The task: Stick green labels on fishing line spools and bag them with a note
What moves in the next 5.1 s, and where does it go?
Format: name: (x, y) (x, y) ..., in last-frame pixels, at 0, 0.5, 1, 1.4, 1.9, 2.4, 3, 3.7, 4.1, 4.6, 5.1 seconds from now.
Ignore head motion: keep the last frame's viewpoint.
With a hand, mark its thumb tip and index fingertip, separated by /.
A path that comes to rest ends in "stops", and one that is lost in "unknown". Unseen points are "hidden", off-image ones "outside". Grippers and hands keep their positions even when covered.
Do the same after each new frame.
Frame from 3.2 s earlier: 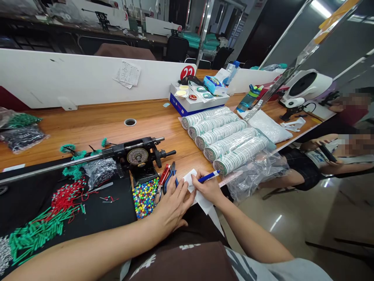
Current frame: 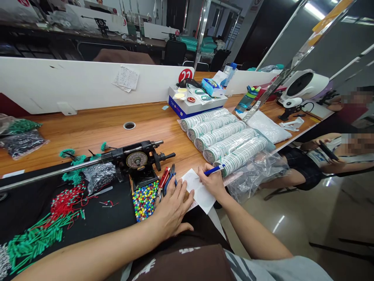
blue pen: (213, 170) (212, 170) (212, 169) (210, 179) (211, 179) (211, 177) (216, 172) (213, 174) (213, 173) stops
right hand: (198, 168)/(203, 177) (199, 168)/(203, 177) (199, 168)/(205, 176) (195, 179)/(202, 187) (195, 179)/(202, 187) (196, 177)/(202, 185) (200, 172)/(207, 181) (199, 173)/(206, 182) (200, 173)/(207, 181) (201, 172)/(207, 180) (202, 170)/(207, 179)

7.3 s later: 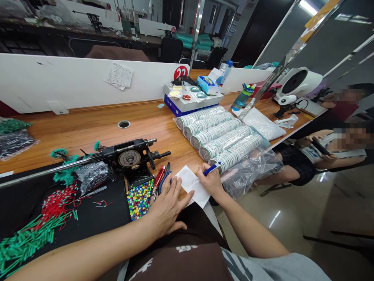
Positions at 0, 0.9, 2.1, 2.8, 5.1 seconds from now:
blue pen: (210, 169) (210, 168) (210, 167) (210, 167) (180, 85)
right hand: (199, 168)/(205, 177) (197, 168)/(202, 176) (199, 166)/(204, 175) (198, 166)/(204, 175) (182, 91)/(186, 90)

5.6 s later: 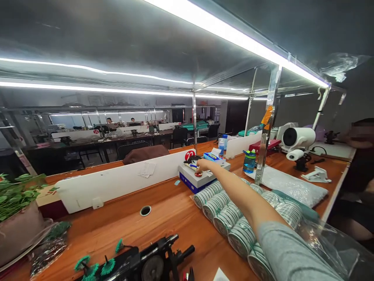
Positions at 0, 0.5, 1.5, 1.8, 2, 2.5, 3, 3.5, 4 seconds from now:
blue pen: (193, 165) (200, 160) stops
white paper note: (221, 276) (221, 276) outside outside outside outside outside outside outside
white sticker scrap: hidden hidden hidden hidden hidden hidden outside outside (335, 215)
right hand: (197, 172)/(199, 169) (204, 171)/(207, 165) outside outside outside outside outside unknown

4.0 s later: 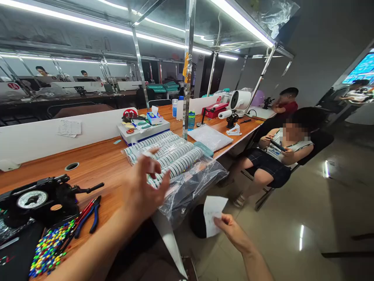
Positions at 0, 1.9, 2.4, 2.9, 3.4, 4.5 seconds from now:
white paper note: (214, 215) (165, 160) stops
white sticker scrap: (149, 156) (169, 184) (163, 191) (167, 192) (176, 207) (137, 163)
left hand: (173, 175)/(167, 164) (176, 198)/(175, 178) (169, 216)/(174, 192) (168, 207)/(180, 196) (178, 221)/(189, 212) (148, 171)/(142, 156)

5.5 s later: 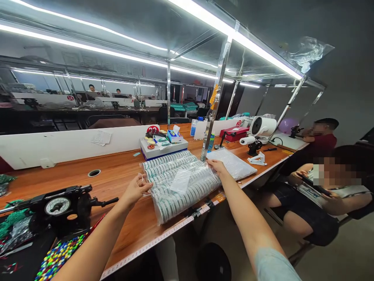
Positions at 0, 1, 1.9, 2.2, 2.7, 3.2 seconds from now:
white sticker scrap: (144, 179) hidden (140, 163) (175, 162) (179, 164) (182, 164)
right hand: (206, 159)/(207, 163) (207, 166)/(209, 166) (188, 171)/(204, 167) (188, 169)/(204, 165) (195, 162)/(203, 165) (188, 163)/(203, 164)

